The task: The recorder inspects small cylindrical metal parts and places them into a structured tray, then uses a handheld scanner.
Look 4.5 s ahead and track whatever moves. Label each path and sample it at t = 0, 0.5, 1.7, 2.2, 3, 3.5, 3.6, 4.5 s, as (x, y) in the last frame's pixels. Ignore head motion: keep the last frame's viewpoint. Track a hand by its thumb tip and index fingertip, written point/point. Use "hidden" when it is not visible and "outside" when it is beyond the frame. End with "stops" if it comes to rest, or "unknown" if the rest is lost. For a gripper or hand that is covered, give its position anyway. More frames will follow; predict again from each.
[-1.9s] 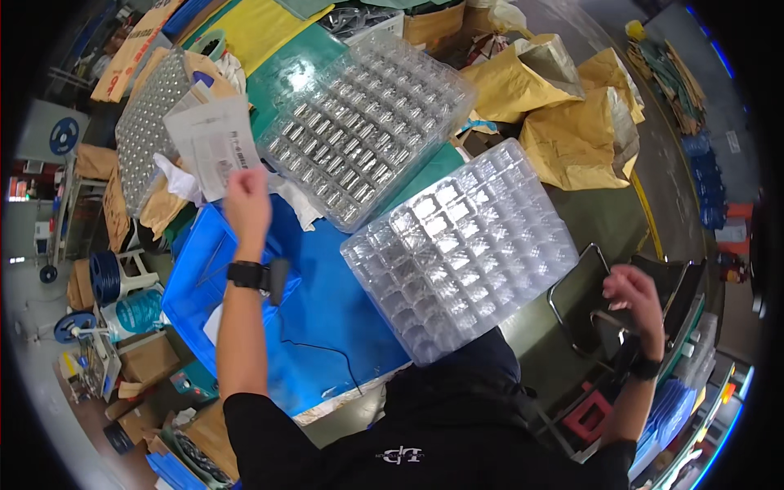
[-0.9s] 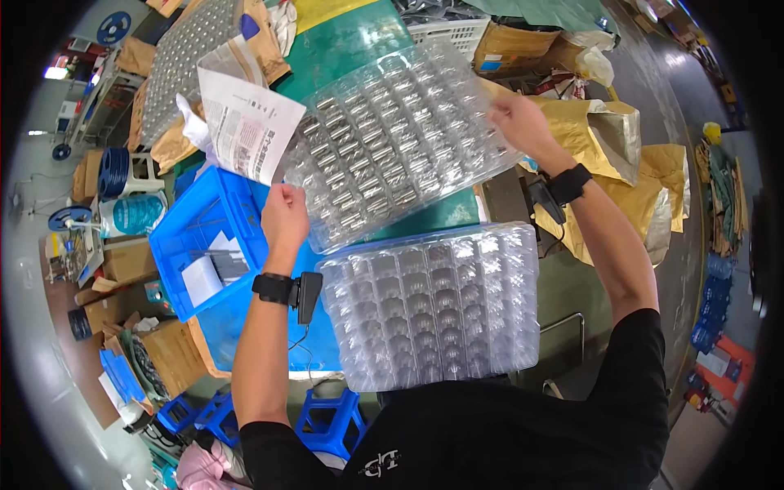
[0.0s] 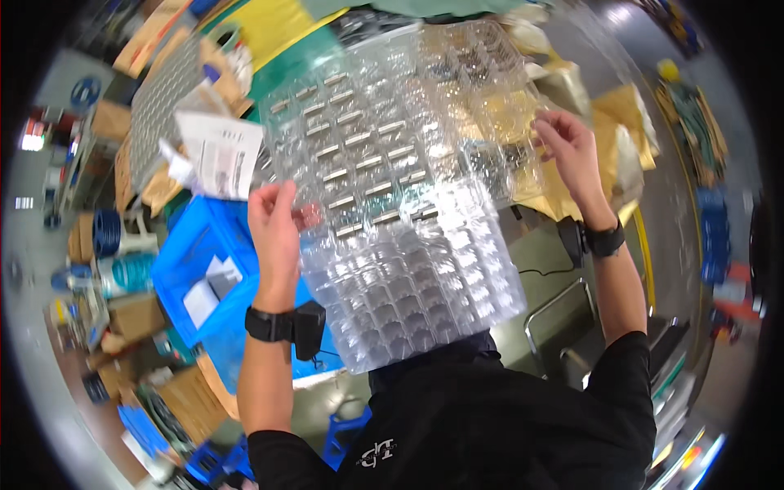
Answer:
clear plastic compartment tray: (404, 129) (574, 358) (560, 459) (551, 470) (558, 485) stops
left hand: (285, 181)/(281, 185) (515, 280)/(506, 266) (600, 430)/(602, 425) (586, 441)/(588, 437) (623, 418)/(623, 413) (621, 389)/(611, 379) (626, 388)/(617, 380) (648, 437)/(643, 433)
right hand: (538, 122)/(534, 116) (588, 425)/(592, 416) (498, 481)/(494, 479) (496, 488)/(486, 489) outside/(499, 479) (560, 457)/(554, 436) (561, 456)/(559, 441) outside

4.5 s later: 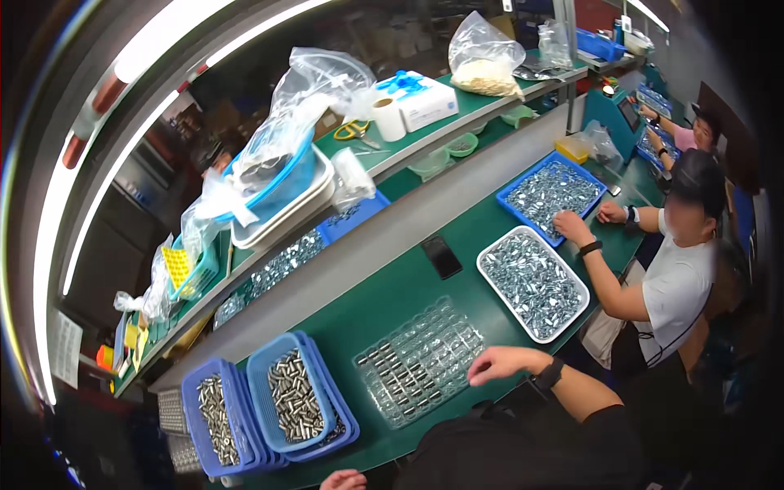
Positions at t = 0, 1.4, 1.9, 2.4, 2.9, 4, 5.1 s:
cylindrical metal part: hidden hidden hidden hidden (305, 410) (366, 386) (416, 381)
left hand: (353, 481)/(357, 475) (349, 441)/(353, 440) outside/(338, 483) (297, 427)/(296, 419) (307, 413)/(304, 409) (365, 389)/(358, 382) (413, 394)/(408, 381)
right hand: (473, 385)/(469, 380) (454, 425)/(454, 420) (445, 384)/(445, 380) (463, 374)/(463, 371) (433, 385)/(435, 383) (376, 386)/(378, 386) (429, 378)/(420, 368)

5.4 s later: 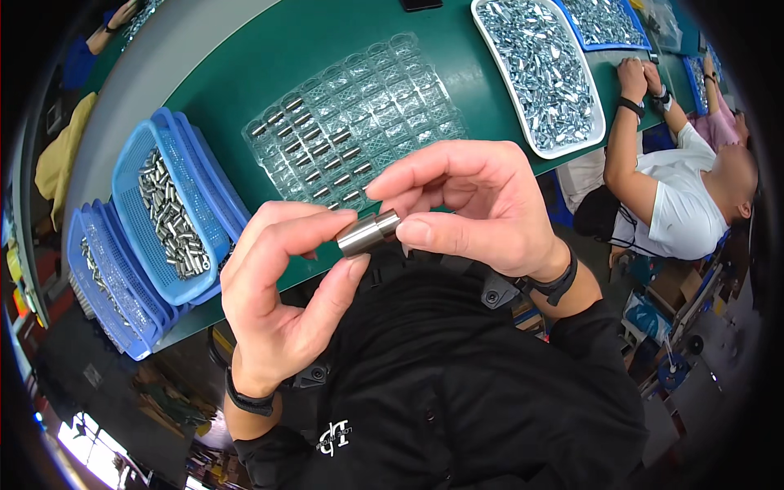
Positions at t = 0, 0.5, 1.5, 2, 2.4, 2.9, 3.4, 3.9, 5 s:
cylindrical metal part: (369, 233) (393, 256) (381, 267) (385, 245) (376, 254) (380, 221) (398, 203) (410, 223) (369, 236)
left hand: (356, 257)/(342, 221) (368, 269)/(358, 245) (356, 264)/(353, 271) (367, 277)/(348, 240) (370, 276)/(363, 236) (368, 260)/(366, 246) (390, 249)/(384, 253) (383, 243)/(387, 237) (368, 243)/(367, 235)
right hand: (407, 230)/(381, 186) (425, 252)/(405, 219) (391, 298)/(364, 252) (389, 256)/(382, 225) (383, 249)/(378, 223) (382, 246)/(368, 206) (404, 235)/(380, 198) (409, 247)/(382, 204) (389, 239)/(378, 221)

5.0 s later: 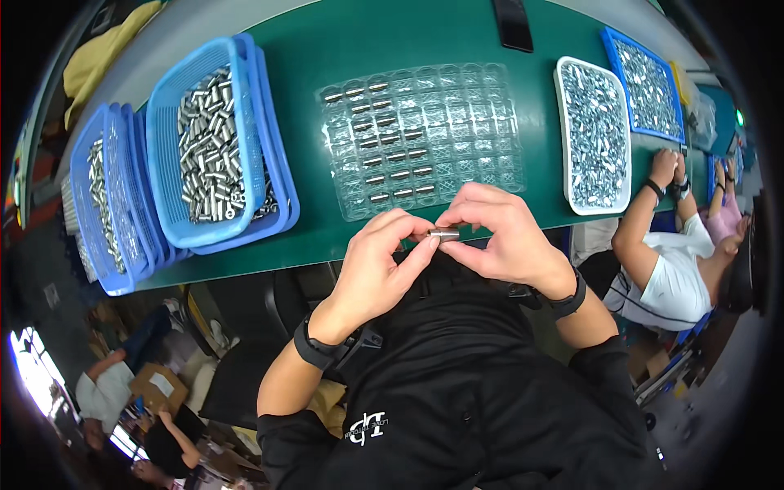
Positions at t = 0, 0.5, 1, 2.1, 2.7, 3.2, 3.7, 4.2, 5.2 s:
cylindrical metal part: (443, 233) (368, 194) (374, 107) (344, 115) (362, 105) (336, 122) stops
cylindrical metal part: hidden hidden hidden hidden hidden (318, 201) (316, 224) (340, 237) (477, 214)
left hand: (429, 241)/(429, 233) (372, 203)/(364, 196) (230, 172)/(219, 166) (242, 188)/(238, 182) (246, 165)/(238, 159) (315, 210)/(300, 196) (312, 229)/(303, 218) (317, 240)/(325, 250) (320, 116)/(316, 116)
right hand: (449, 242)/(446, 222) (395, 192)/(385, 178) (380, 117)/(377, 105) (360, 117)/(368, 112) (366, 115)/(367, 98) (336, 179)/(342, 200) (333, 208)/(329, 222) (355, 248)/(343, 220) (471, 219)/(474, 213)

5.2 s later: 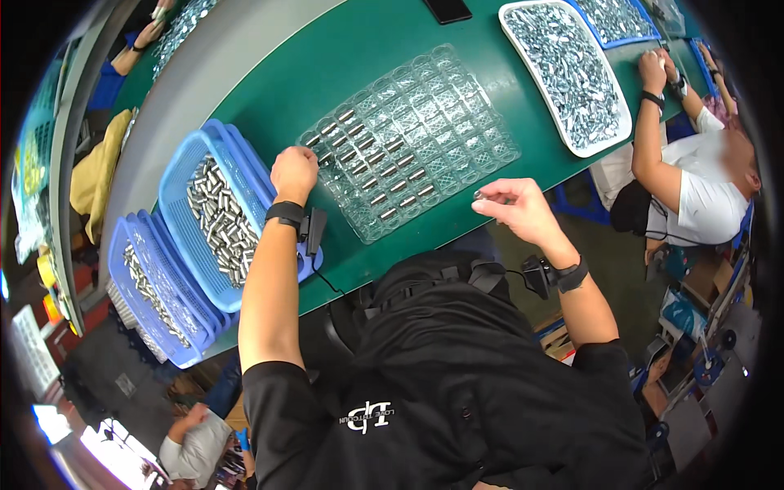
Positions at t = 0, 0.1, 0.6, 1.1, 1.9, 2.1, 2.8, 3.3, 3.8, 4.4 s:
clear plastic compartment tray: (408, 141) (408, 141) (408, 141) (408, 141) (408, 141) (406, 141) (416, 148) (390, 152) (413, 161) (405, 155)
cylindrical metal part: (325, 159) (324, 157) (320, 157) (314, 155) (319, 159) (478, 167) stops
cylindrical metal part: (479, 196) (484, 190) (465, 167) (466, 166) (477, 169) (476, 177) (480, 135) (497, 156) (496, 139) (468, 107)
left hand: (310, 156)/(308, 157) (316, 159)/(314, 159) (318, 169)/(308, 166) (312, 161)/(307, 157) (302, 162)/(300, 147) (302, 157)/(296, 132) (360, 223)/(334, 209) (411, 230)/(407, 230) (398, 197)/(391, 195) (391, 160)/(387, 157)
right hand: (474, 203)/(476, 196) (480, 197)/(482, 191) (464, 173)/(466, 172) (464, 173)/(467, 172) (474, 177)/(476, 176) (472, 181)/(477, 184) (472, 143)/(475, 136) (493, 157)/(495, 152) (493, 142)/(489, 139) (467, 113)/(465, 117)

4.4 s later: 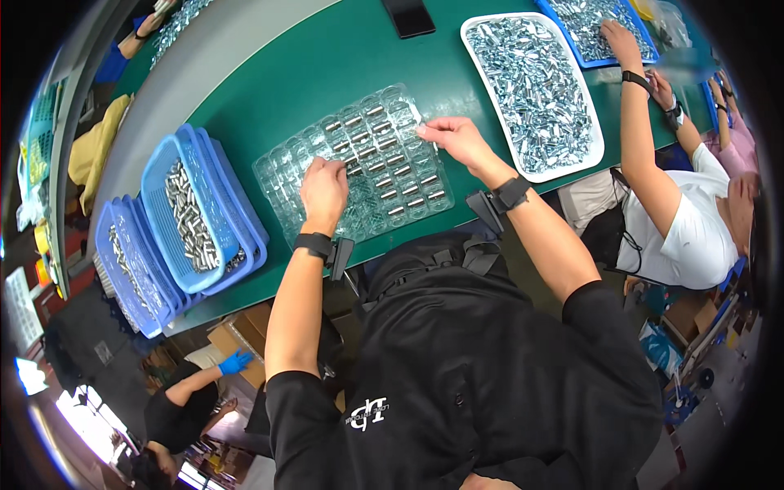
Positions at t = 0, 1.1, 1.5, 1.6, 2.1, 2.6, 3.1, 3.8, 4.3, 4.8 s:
cylindrical metal part: (420, 126) (450, 168) (449, 169) (450, 170) (470, 178) (465, 182) (464, 180) stops
cylindrical metal part: (332, 126) (339, 129) (334, 143) (334, 147) (421, 162) (424, 168) stops
cylindrical metal part: hidden hidden hidden hidden hidden (334, 125) (340, 127) (365, 138) (414, 147) (415, 149)
left hand: (343, 172)/(340, 169) (344, 149)/(343, 144) (341, 147)/(337, 138) (347, 146)/(343, 139) (419, 169)/(418, 160) (409, 160)/(406, 156) (335, 130)/(334, 127) (383, 136)/(378, 131) (409, 155)/(412, 145) (410, 157)/(410, 148)
right hand: (417, 132)/(419, 135) (446, 176)/(450, 175) (445, 176)/(450, 175) (446, 177)/(450, 174) (467, 186)/(470, 183) (460, 188)/(464, 186) (460, 188)/(466, 185) (454, 188)/(459, 182) (458, 187)/(463, 183) (457, 183)/(461, 177)

